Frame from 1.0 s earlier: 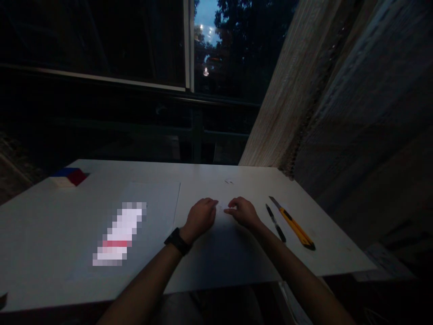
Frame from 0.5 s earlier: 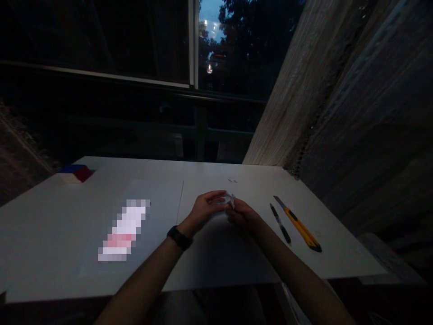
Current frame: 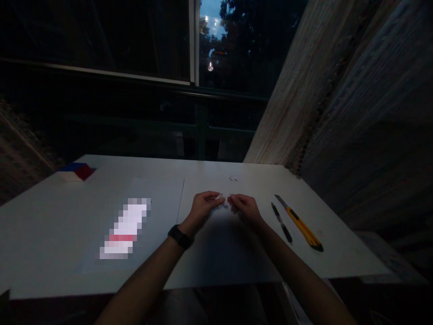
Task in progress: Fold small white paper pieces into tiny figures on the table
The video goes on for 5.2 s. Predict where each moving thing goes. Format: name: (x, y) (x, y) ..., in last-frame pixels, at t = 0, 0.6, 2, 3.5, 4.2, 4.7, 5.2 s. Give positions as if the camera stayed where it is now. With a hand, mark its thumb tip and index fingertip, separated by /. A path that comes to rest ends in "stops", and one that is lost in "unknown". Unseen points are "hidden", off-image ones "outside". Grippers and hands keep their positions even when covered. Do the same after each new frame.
tiny folded white paper figure: (226, 200) (226, 204) (230, 200) (233, 199) (233, 198) (232, 194) (231, 194)
left hand: (226, 201)/(222, 196) (227, 201)/(224, 201) (222, 203)/(223, 202) (226, 216)/(219, 220) stops
right hand: (232, 197)/(229, 204) (226, 206)/(228, 204) (244, 204)/(238, 200) (237, 198)/(242, 208) (237, 198)/(242, 207) (238, 199)/(243, 208) (233, 194)/(238, 203)

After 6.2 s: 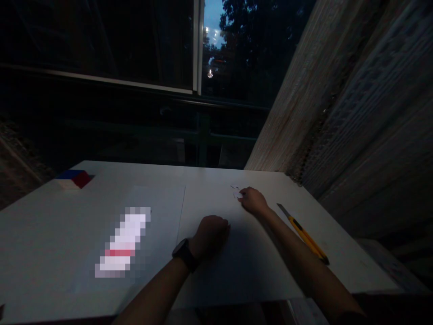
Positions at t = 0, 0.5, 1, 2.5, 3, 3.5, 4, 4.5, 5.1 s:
left hand: (229, 227)/(223, 232) (228, 227)/(223, 232) (228, 227)/(223, 233) (227, 224)/(226, 215) (225, 228)/(224, 223) (229, 236)/(233, 228) (195, 248)/(197, 233) (137, 261)/(103, 243) (177, 274)/(176, 264)
right hand: (240, 199)/(240, 194) (244, 198)/(240, 190) (242, 197)/(239, 190) (232, 218)/(227, 213) (231, 218)/(227, 212) (228, 226)/(224, 215) (219, 230)/(221, 229) (184, 266)/(174, 251) (306, 232)/(310, 232)

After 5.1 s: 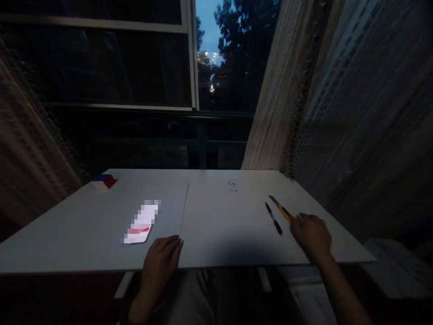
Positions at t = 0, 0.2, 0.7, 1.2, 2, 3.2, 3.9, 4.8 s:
yellow utility knife: (290, 219) (291, 220) (289, 218) (253, 208) (182, 204) (313, 209) (284, 208) (285, 214)
black pen: (273, 218) (273, 218) (273, 218) (273, 218) (273, 218) (273, 218) (273, 218) (178, 212)
left hand: (182, 247)/(182, 241) (181, 249)/(181, 242) (181, 251)/(183, 246) (180, 251)/(183, 246) (200, 274)/(207, 261) (296, 224)/(296, 222) (245, 237)/(249, 226) (183, 259)/(185, 246)
right hand: (293, 217)/(299, 219) (289, 218)/(296, 224) (286, 217)/(292, 223) (249, 209)/(253, 210) (180, 207)/(187, 206) (308, 202)/(305, 206) (280, 209)/(288, 210) (179, 213)/(184, 213)

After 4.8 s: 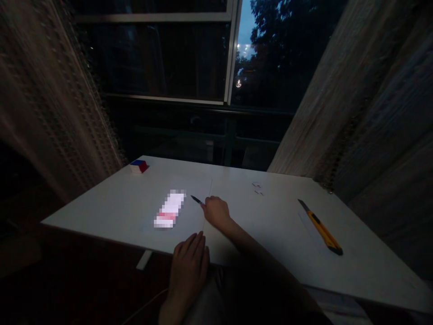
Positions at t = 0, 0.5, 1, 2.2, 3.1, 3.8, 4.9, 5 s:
left hand: (206, 252)/(207, 239) (183, 226)/(170, 211) (178, 216)/(162, 205) (177, 213)/(162, 208) (180, 217)/(163, 211) (201, 238)/(199, 230) (226, 253)/(228, 247) (226, 253)/(228, 247)
right hand: (203, 206)/(207, 206) (203, 207)/(207, 205) (224, 207)/(224, 210) (220, 212)/(219, 214) (222, 209)/(221, 212) (325, 228)/(323, 227) (257, 190)/(262, 186) (256, 190)/(261, 186)

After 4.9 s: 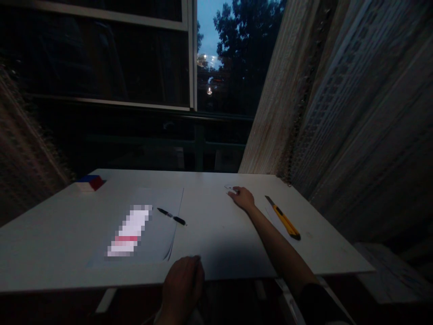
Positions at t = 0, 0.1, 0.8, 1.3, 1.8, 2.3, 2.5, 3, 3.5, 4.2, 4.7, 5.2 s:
tiny folded white paper figure: (229, 188) (229, 188) (229, 186) (233, 186) stops
left hand: (199, 267)/(201, 260) (199, 267)/(201, 260) (198, 268)/(201, 262) (197, 270)/(200, 268) (195, 269)/(198, 269) (197, 268)/(198, 267) (197, 268)/(198, 266) (197, 269)/(199, 269) (197, 270)/(199, 269) (196, 268)/(199, 264) (196, 263)/(196, 257) (136, 255)/(122, 257)
right hand: (230, 193)/(234, 189) (229, 194)/(233, 189) (232, 188)/(228, 183) (231, 188)/(236, 185) (242, 189)/(236, 183) (238, 188)/(236, 181) (233, 191)/(233, 184) (239, 197)/(238, 190) (240, 196)/(237, 190) (236, 188)/(236, 189) (216, 211)/(218, 214) (219, 214)/(220, 217)

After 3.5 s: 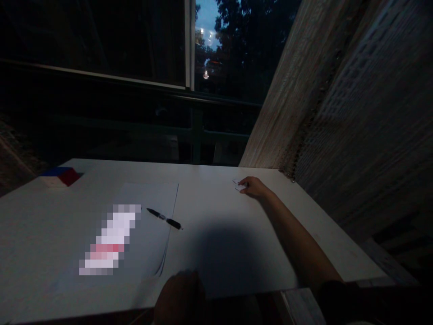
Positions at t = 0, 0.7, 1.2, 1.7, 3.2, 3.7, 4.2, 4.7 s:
left hand: (195, 284)/(197, 281) (194, 284)/(198, 278) (195, 281)/(195, 273) (116, 277)/(97, 279) (109, 273)/(77, 274) (107, 273)/(72, 271) (167, 271)/(168, 260) (155, 273)/(158, 260)
right hand: (242, 193)/(239, 186) (238, 185)/(238, 186) (217, 213)/(219, 215) (220, 216)/(220, 218) stops

